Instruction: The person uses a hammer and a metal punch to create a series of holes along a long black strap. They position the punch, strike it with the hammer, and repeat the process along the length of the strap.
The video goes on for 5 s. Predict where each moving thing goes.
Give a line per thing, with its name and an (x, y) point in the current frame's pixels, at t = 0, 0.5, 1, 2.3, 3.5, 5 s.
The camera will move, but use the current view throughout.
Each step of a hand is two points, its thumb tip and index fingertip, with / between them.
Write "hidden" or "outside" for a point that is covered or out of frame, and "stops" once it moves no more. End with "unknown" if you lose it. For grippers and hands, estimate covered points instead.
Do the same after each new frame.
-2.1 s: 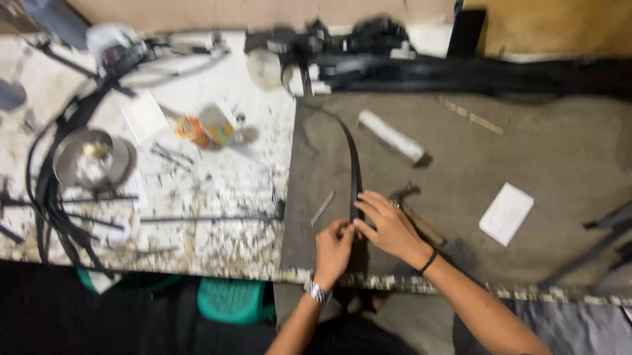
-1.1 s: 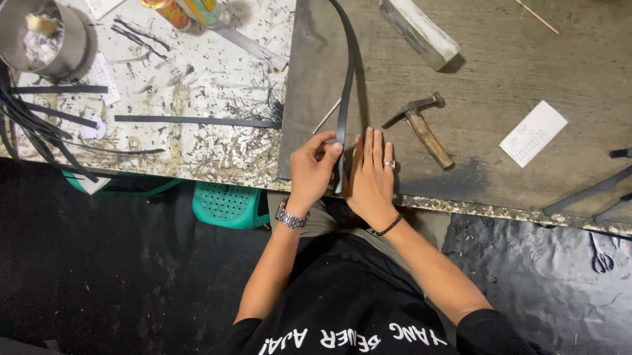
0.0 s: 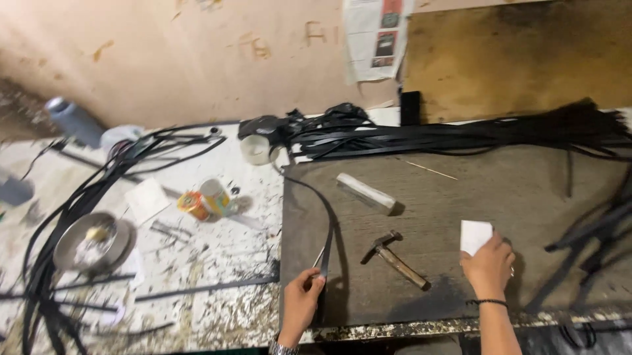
long black strap: (331, 217) (334, 220) (325, 217) (331, 225) (338, 229) (340, 232)
thin metal punch: (320, 256) (320, 256) (320, 256) hidden hidden (323, 278)
white paper note with handwriting: (476, 240) (392, 274) (342, 270) (316, 338) (464, 258) (464, 258)
left hand: (323, 276)/(323, 272) (321, 266)/(321, 261) (315, 256)/(315, 250) (320, 275)/(319, 272) (328, 294)/(323, 299) (324, 277)/(320, 272)
right hand: (467, 252)/(498, 237) (396, 298)/(396, 280) (344, 298)/(343, 282) (322, 343)/(320, 338) (343, 291)/(342, 277) (345, 298)/(342, 272)

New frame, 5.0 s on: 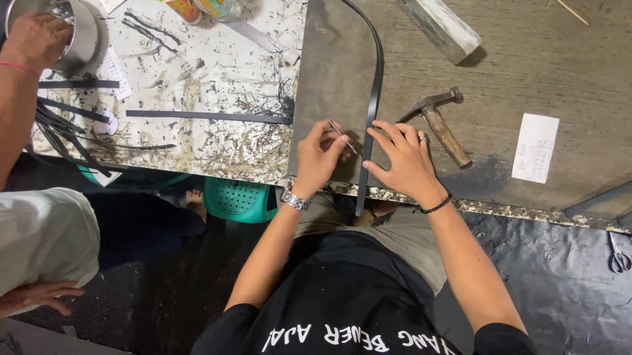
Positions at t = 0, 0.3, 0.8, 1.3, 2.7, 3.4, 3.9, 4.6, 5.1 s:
long black strap: (378, 77) (377, 79) (376, 84) stops
thin metal punch: (343, 137) (348, 137) (355, 142) (357, 144) (366, 149) (369, 154) (371, 156) (371, 157) (367, 153)
wooden-handled hammer: (441, 128) (441, 128) (441, 128) (441, 128) (441, 128) (447, 135) (426, 179) (441, 167) (458, 133)
left hand: (344, 135)/(340, 128) (349, 134)/(346, 128) (357, 142)/(355, 138) (360, 145)/(358, 140) (366, 151)/(368, 149) (362, 154)/(374, 154) (361, 156)/(375, 154) (361, 156)/(373, 156) (368, 154)/(371, 152)
right hand: (364, 163)/(368, 133) (364, 173)/(367, 132) (365, 170)/(367, 130) (365, 170)/(367, 130) (438, 147)/(445, 135) (442, 149)/(452, 144) (416, 194)/(426, 188) (432, 179)/(450, 183) (367, 172)/(369, 137)

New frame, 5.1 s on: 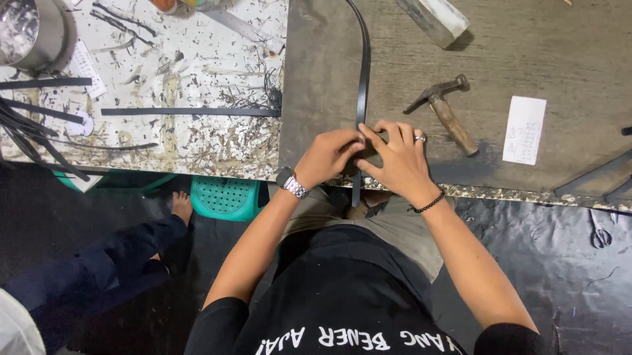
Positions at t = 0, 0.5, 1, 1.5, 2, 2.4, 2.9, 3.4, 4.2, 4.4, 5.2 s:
thin metal punch: (360, 144) (344, 127) (348, 130) (353, 132) (353, 134) (356, 137) (360, 142) (359, 142) (357, 142) (320, 106) (351, 131)
wooden-handled hammer: (448, 117) (448, 117) (448, 117) (448, 117) (448, 117) (448, 117) (425, 143) (396, 164) (449, 128) stops
left hand: (362, 144)/(364, 143) (344, 120)/(347, 124) (347, 125)/(350, 130) (356, 130)/(356, 136) (356, 133)/(357, 137) (356, 139)/(359, 142) (355, 143)/(365, 141) (353, 144)/(363, 139) (363, 145)/(362, 145) (323, 106)/(327, 116) (356, 129)/(353, 132)
right hand: (361, 164)/(361, 127) (354, 185)/(361, 129) (361, 175)/(364, 135) (357, 171)/(366, 135) (356, 171)/(366, 134) (377, 155)/(388, 124) (423, 153)/(425, 150) (411, 189)/(412, 181) (359, 161)/(359, 130) (355, 163)/(359, 132) (355, 167)/(363, 137)

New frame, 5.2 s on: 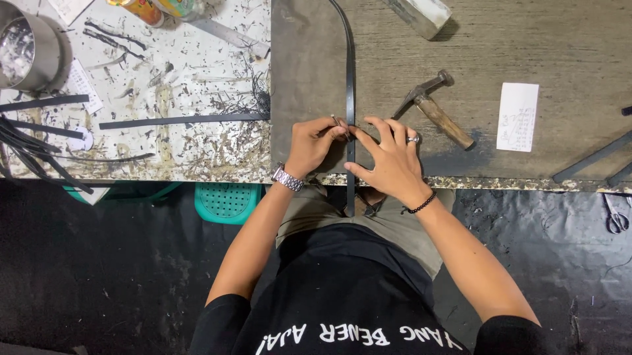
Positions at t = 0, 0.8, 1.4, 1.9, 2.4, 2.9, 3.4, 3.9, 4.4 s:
thin metal punch: (341, 127) (350, 135) (353, 134) (351, 141) (353, 136) (335, 120) (341, 121) stops
wooden-handled hammer: (439, 116) (436, 114) (397, 145) (399, 152) (442, 108) stops
left hand: (345, 124)/(343, 128) (349, 134)/(352, 132) (348, 139)/(353, 134) (347, 139)/(353, 136) (354, 140)/(353, 137) (337, 116)/(339, 119) (346, 122)/(346, 126) stops
right hand: (348, 163)/(354, 132) (430, 124)/(446, 112) (381, 157)/(403, 157) (395, 156)/(410, 150) (363, 145)/(360, 114) (349, 162)/(351, 126) stops

